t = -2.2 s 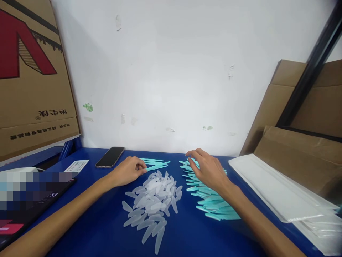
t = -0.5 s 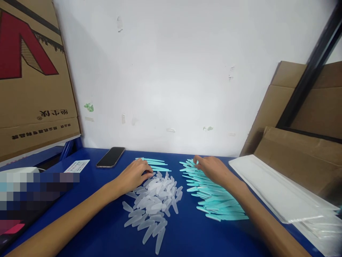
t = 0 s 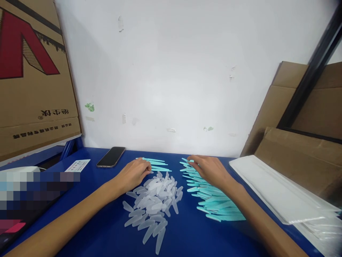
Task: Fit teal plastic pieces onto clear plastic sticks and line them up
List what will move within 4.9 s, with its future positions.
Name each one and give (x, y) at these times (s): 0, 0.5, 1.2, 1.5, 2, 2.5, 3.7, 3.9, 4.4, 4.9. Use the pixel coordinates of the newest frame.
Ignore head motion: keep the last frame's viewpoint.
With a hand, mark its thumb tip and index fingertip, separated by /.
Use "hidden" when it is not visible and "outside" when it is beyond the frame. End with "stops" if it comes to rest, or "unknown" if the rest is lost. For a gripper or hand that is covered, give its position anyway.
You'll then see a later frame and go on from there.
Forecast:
teal plastic stick: (191, 161) (171, 169) (169, 168) (171, 171) (170, 173) (157, 169) (157, 165) (155, 164) (158, 168) (160, 167)
clear plastic cap: hidden (153, 166) (159, 168) (161, 171) (163, 172) (145, 166) hidden hidden hidden hidden
left hand: (151, 170)/(150, 174) (156, 160)/(153, 161) (160, 167)/(157, 171) (165, 172)/(163, 179) (166, 171)/(162, 181) (148, 165)/(144, 171) (149, 166)/(149, 164) (146, 163)/(146, 163) (150, 167)/(152, 168) (150, 169)/(154, 164)
right hand: (192, 162)/(189, 161) (179, 174)/(172, 170) (181, 171)/(173, 167) (177, 173)/(170, 166) (177, 174)/(169, 170) (189, 162)/(182, 155) (189, 163)/(184, 162) (192, 162)/(187, 160) (200, 163)/(197, 163) (200, 165)/(199, 164)

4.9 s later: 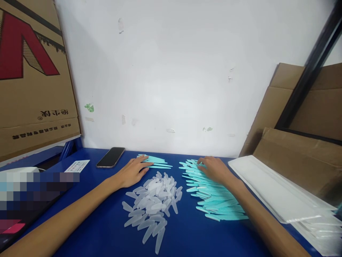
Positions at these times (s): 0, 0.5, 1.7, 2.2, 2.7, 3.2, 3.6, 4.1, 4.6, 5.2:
teal plastic stick: hidden hidden hidden (177, 161) (169, 169) (172, 174) (170, 178) (168, 164) (159, 166) (160, 168)
clear plastic cap: hidden hidden (154, 173) (159, 165) (162, 167) (166, 174) (165, 177) hidden hidden hidden
left hand: (149, 169)/(154, 165) (149, 168)/(154, 163) (155, 172)/(156, 175) (156, 168)/(160, 163) (160, 171)/(165, 165) (165, 177)/(170, 172) (167, 176)/(169, 179) (154, 163)/(159, 163) (145, 167)/(147, 169) (153, 174)/(151, 180)
right hand: (199, 165)/(199, 164) (199, 165)/(201, 166) (203, 157)/(202, 157) (190, 166)/(177, 158) (176, 174)/(174, 170) (173, 178)/(172, 171) (182, 184)/(176, 188) (185, 160)/(188, 159) (197, 166)/(197, 166) (201, 165)/(200, 167)

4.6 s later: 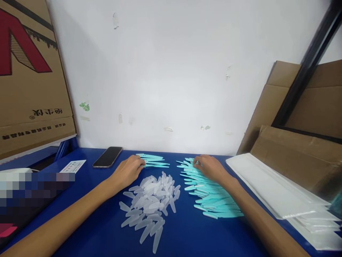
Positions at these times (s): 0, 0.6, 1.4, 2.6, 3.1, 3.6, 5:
teal plastic stick: hidden hidden (173, 160) (168, 167) (166, 172) (165, 163) (158, 171)
clear plastic cap: hidden (146, 175) (146, 162) (155, 167) (160, 172) hidden hidden
left hand: (143, 166)/(145, 168) (151, 174)/(148, 179) (150, 163)/(150, 164) (155, 168)/(158, 166) (159, 174)/(163, 173) (154, 165)/(157, 164) (153, 177)/(153, 178)
right hand: (195, 164)/(195, 164) (199, 163)/(199, 166) (183, 164)/(178, 161) (178, 170)/(173, 167) (173, 175)/(167, 173) (175, 167)/(169, 160) (194, 171)/(194, 169)

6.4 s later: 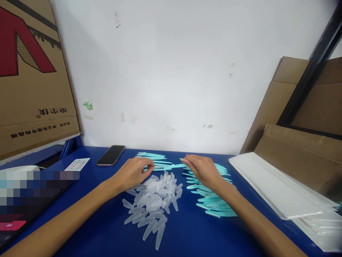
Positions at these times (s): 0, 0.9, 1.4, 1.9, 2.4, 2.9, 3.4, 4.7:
teal plastic stick: (179, 166) (176, 168) (178, 166) (172, 169) (164, 168) (158, 168) (159, 167) (162, 169)
clear plastic cap: (151, 168) (156, 168) (157, 166) (160, 166) hidden hidden hidden hidden
left hand: (153, 169)/(155, 170) (155, 171)/(157, 172) (156, 168)/(157, 170) (159, 169)/(162, 167) (156, 165)/(158, 167) (148, 168)/(144, 174) (149, 166)/(147, 169) (153, 175)/(154, 177)
right hand: (184, 161)/(187, 167) (183, 160)/(185, 170) (185, 158)/(184, 167) (175, 171)/(175, 175) (173, 170)/(171, 173) (190, 157)/(189, 159) (191, 157)/(191, 160) (201, 161)/(200, 162)

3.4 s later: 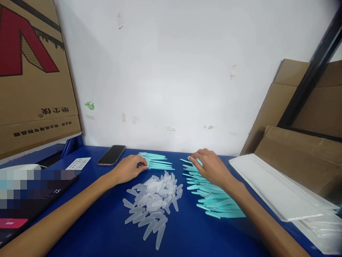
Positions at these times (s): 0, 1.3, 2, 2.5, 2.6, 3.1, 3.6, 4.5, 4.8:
teal plastic stick: hidden hidden (187, 154) (172, 169) (171, 169) (170, 170) (171, 175) (169, 166) (164, 164)
clear plastic cap: hidden (150, 176) (146, 175) (156, 166) (159, 167) (162, 169) (166, 175) (155, 165) hidden
left hand: (149, 166)/(147, 169) (154, 175)/(154, 177) (149, 176)/(146, 178) (159, 164)/(159, 168) (160, 165)/(161, 168) (163, 169)/(166, 170) (166, 173)/(167, 174) (158, 164)/(159, 164) (152, 162)/(152, 166)
right hand: (191, 158)/(191, 161) (201, 161)/(201, 162) (196, 160)/(184, 151) (178, 174)/(173, 167) (177, 175)/(174, 171) (176, 174)/(175, 173) (172, 180)/(170, 177) (178, 170)/(176, 165) (182, 165)/(179, 163)

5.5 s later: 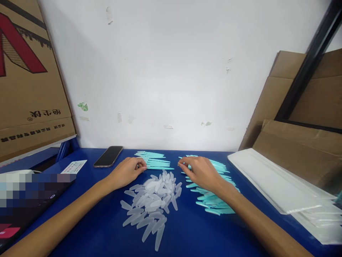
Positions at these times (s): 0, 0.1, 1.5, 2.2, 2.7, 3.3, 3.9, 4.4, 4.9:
teal plastic stick: hidden hidden hidden hidden hidden (188, 156) (177, 163) (170, 166) (169, 166)
clear plastic cap: hidden hidden hidden (152, 173) (151, 170) (153, 167) (155, 166) (157, 167) (158, 166)
left hand: (148, 167)/(147, 170) (148, 168)/(146, 171) (151, 168)/(158, 168) (152, 172)/(151, 174) (151, 170)/(150, 171) (153, 168)/(154, 169) (154, 166)/(157, 166) (158, 169)/(161, 168) (157, 168)/(161, 165)
right hand: (182, 164)/(180, 167) (182, 163)/(180, 166) (194, 167)/(192, 166) (195, 168)/(193, 166) (196, 167)/(196, 171) (191, 159)/(191, 157) (182, 166)/(175, 162) (178, 168)/(174, 165) (176, 171)/(172, 167)

